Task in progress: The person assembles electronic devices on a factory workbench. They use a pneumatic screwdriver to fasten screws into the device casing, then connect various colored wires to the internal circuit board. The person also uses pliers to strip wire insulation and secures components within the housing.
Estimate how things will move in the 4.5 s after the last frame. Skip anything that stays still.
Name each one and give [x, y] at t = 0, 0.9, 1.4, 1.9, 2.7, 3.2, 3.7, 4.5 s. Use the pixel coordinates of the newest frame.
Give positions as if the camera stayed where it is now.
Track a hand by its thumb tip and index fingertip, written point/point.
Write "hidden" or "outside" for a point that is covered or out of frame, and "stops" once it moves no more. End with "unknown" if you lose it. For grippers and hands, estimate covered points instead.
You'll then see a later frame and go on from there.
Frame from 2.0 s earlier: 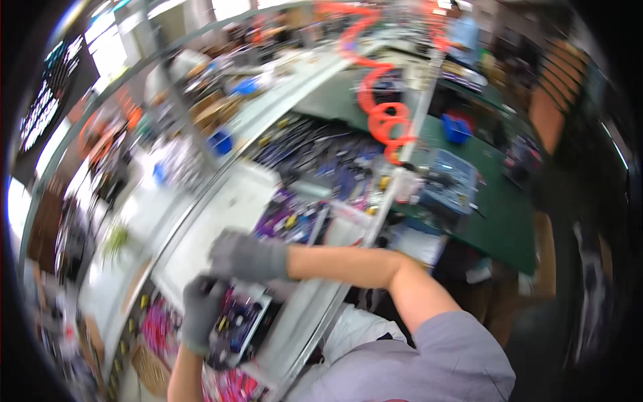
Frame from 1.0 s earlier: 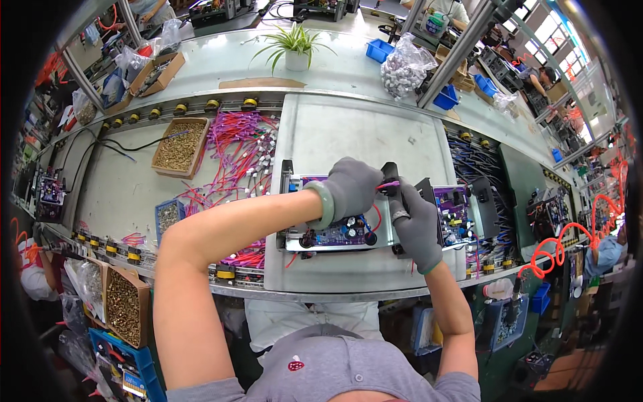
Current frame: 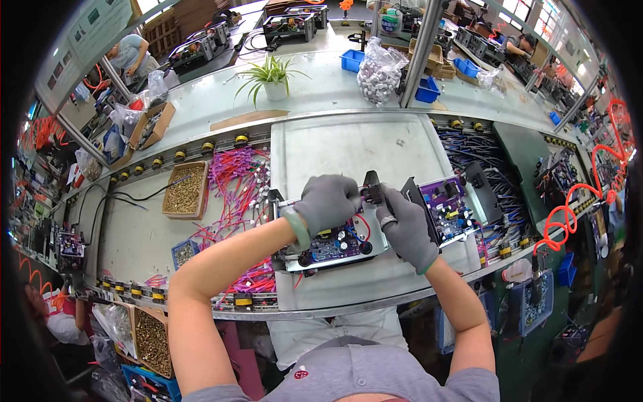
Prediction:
left hand: [354, 198]/[350, 198] [354, 197]/[349, 197] [350, 199]/[347, 198] [350, 205]/[346, 201] [366, 201]/[362, 196] [357, 197]/[354, 198] [361, 196]/[361, 191] [376, 183]/[370, 170]
right hand: [381, 208]/[382, 184] [379, 208]/[381, 187] [380, 210]/[379, 187] [385, 211]/[375, 181] [389, 203]/[380, 195] [390, 205]/[380, 190] [389, 205]/[379, 189] [472, 190]/[482, 181]

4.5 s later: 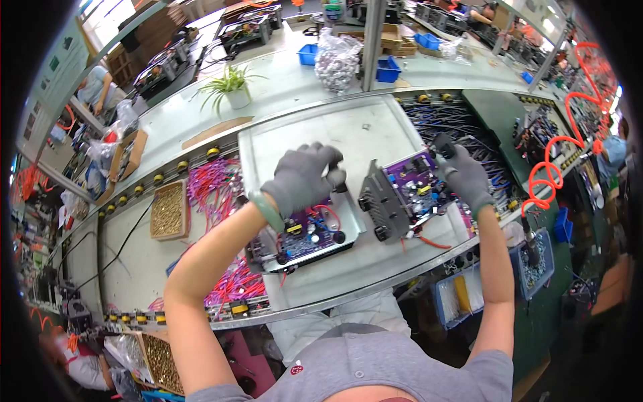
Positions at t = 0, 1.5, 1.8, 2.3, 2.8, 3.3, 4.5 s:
open device chassis with purple circuit board: [303, 227] [203, 253] stops
open device chassis with purple circuit board: [417, 191] [328, 218] [326, 218] stops
blue wire with purple connector: hidden [374, 247] [374, 247] [374, 247] [374, 247] [374, 247] [348, 222]
left hand: [339, 172]/[333, 160] [279, 208]/[278, 194] [281, 209]/[279, 195] [279, 210]/[278, 195] [279, 212]/[277, 197] [277, 216]/[275, 198] [332, 219]/[337, 207]
right hand: [444, 161]/[453, 150] [329, 177]/[323, 169] [331, 177]/[324, 174] [349, 176]/[348, 173] [344, 177]/[339, 172] [356, 196]/[346, 192] [367, 236]/[365, 234]

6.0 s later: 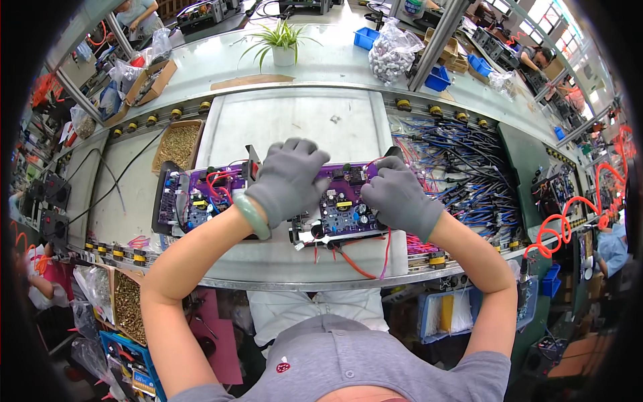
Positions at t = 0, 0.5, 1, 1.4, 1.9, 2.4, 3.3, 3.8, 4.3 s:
red wire with purple connector: [388, 253] [388, 253] [388, 253] [390, 228] [385, 214] hidden hidden [384, 196] [384, 196]
left hand: [326, 182]/[325, 165] [321, 195]/[317, 180] [322, 193]/[317, 179] [340, 182]/[338, 163] [382, 180]/[374, 174] [356, 175]/[348, 163] [321, 189]/[323, 174] [309, 253]/[289, 219] [322, 243]/[311, 215]
right hand: [381, 199]/[378, 199] [386, 205]/[384, 203] [378, 206]/[376, 203] [392, 253]/[381, 248] [379, 191]/[384, 184] [384, 189]/[385, 191] [383, 190]/[376, 186] [326, 227]/[317, 202] [325, 213]/[324, 203]

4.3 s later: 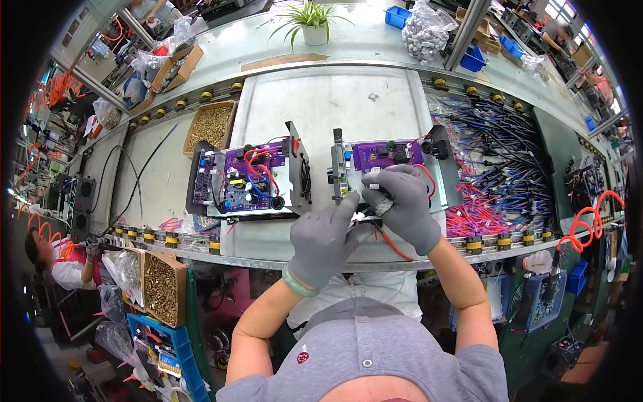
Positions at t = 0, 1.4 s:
left hand: [365, 222]/[355, 193] [355, 140]/[354, 135]
right hand: [368, 191]/[368, 181] [382, 250]/[377, 247]

